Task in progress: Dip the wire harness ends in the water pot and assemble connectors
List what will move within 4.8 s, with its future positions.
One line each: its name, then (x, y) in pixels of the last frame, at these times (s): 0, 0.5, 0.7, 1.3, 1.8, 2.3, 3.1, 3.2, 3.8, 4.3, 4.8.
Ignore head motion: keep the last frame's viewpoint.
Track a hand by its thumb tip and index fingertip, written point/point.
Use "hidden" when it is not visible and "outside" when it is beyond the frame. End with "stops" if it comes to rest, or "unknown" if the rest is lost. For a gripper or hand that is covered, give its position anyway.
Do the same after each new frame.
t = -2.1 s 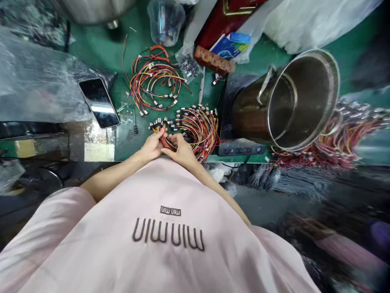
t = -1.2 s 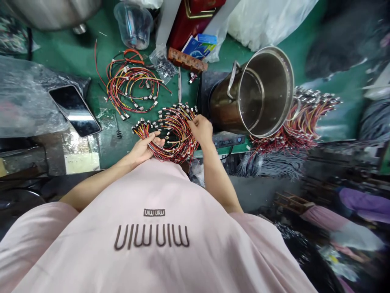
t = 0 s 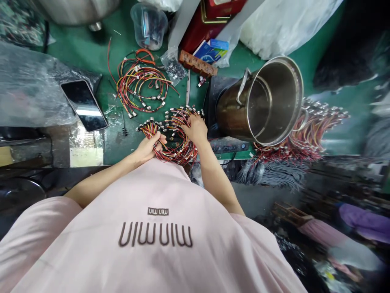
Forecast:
right hand: (183, 126)/(187, 123) (178, 122)/(178, 121) (163, 135)/(158, 133) (167, 134)/(167, 139) (173, 128)/(173, 127) (179, 127)/(177, 126) (163, 135)/(156, 132) (165, 138)/(156, 136) (162, 128)/(159, 122) (159, 123)/(159, 117) (155, 121)/(154, 119)

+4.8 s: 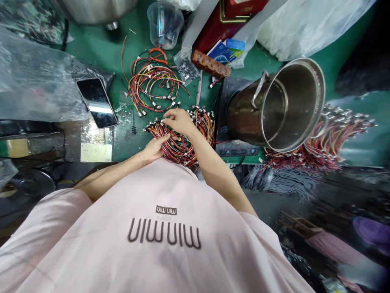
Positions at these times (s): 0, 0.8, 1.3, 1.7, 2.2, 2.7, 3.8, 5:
bundle of red, yellow and black wire harnesses: (167, 143) (167, 143) (167, 142) (167, 142) (167, 143) (167, 143) (168, 143) (129, 146)
left hand: (172, 134)/(174, 134) (170, 135)/(173, 135) (170, 136)/(173, 133) (170, 135)/(173, 131) (170, 135)/(173, 131) (171, 135)/(174, 131) (173, 134)/(175, 134) (120, 121)/(132, 125)
right hand: (165, 121)/(163, 119) (167, 127)/(168, 123) (170, 126)/(168, 121) (174, 124)/(169, 119) (171, 126)/(168, 126) (171, 121)/(169, 123) (161, 119)/(162, 116) (180, 137)/(182, 136)

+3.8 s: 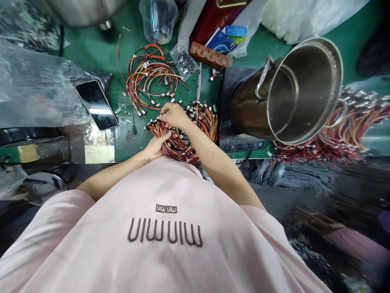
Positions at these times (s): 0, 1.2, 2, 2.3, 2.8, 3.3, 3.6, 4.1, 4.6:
bundle of red, yellow and black wire harnesses: (168, 142) (124, 148) (161, 155) (160, 153) (163, 150) (162, 149) (162, 145) (197, 143) hidden
left hand: (173, 132)/(174, 132) (113, 124)/(124, 127) (169, 146)/(170, 145) (166, 140)/(168, 139) (167, 137)/(166, 145) (161, 129)/(170, 135) (160, 122)/(168, 129) (162, 188)/(171, 175) unknown
right hand: (160, 117)/(160, 114) (180, 135)/(183, 134) (176, 125)/(176, 125) (174, 132)/(174, 134) (169, 138)/(165, 137) (171, 137)/(170, 130) (154, 159)/(160, 133) (210, 161)/(209, 167) unknown

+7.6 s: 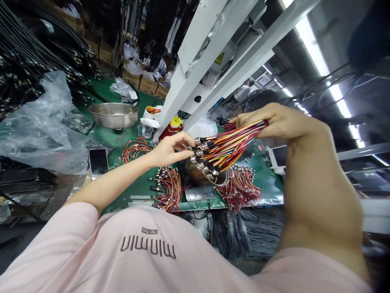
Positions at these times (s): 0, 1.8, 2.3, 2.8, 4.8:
bundle of red, yellow and black wire harnesses: (232, 142) (227, 134) (230, 130) (238, 141) (209, 162)
left hand: (195, 154)/(192, 147) (195, 153)/(194, 141) (196, 143)/(196, 131) (178, 148)/(175, 140) (159, 177)/(153, 175)

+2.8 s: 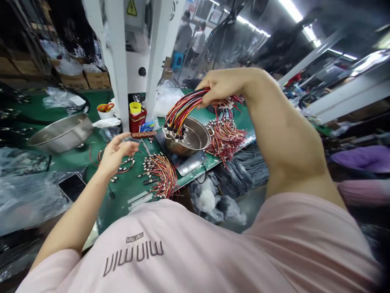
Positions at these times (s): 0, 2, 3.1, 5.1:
bundle of red, yellow and black wire harnesses: (188, 104) (186, 134) stops
left hand: (132, 142)/(130, 135) (140, 175)/(135, 175) stops
right hand: (194, 107)/(198, 107) (194, 135)/(193, 134) stops

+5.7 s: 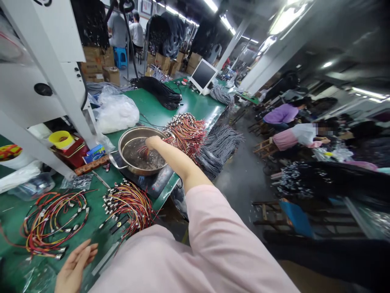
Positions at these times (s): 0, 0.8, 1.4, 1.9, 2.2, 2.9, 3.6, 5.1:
bundle of red, yellow and black wire harnesses: (146, 151) (149, 141) (148, 136) (153, 132) (145, 141) (149, 122) (153, 135) (88, 252)
left hand: (89, 245)/(89, 241) (87, 250)/(89, 243) (82, 254)/(86, 248) (82, 255)/(85, 249) (81, 257)/(83, 251) (82, 257)/(83, 251) (77, 264)/(80, 256) (69, 282)/(89, 262)
right hand: (152, 150)/(149, 147) (156, 142)/(157, 142) (153, 141)/(158, 137) (156, 134)/(156, 133) (150, 141)/(153, 142) (159, 129)/(161, 130) (159, 134)/(160, 135) (121, 250)/(118, 251)

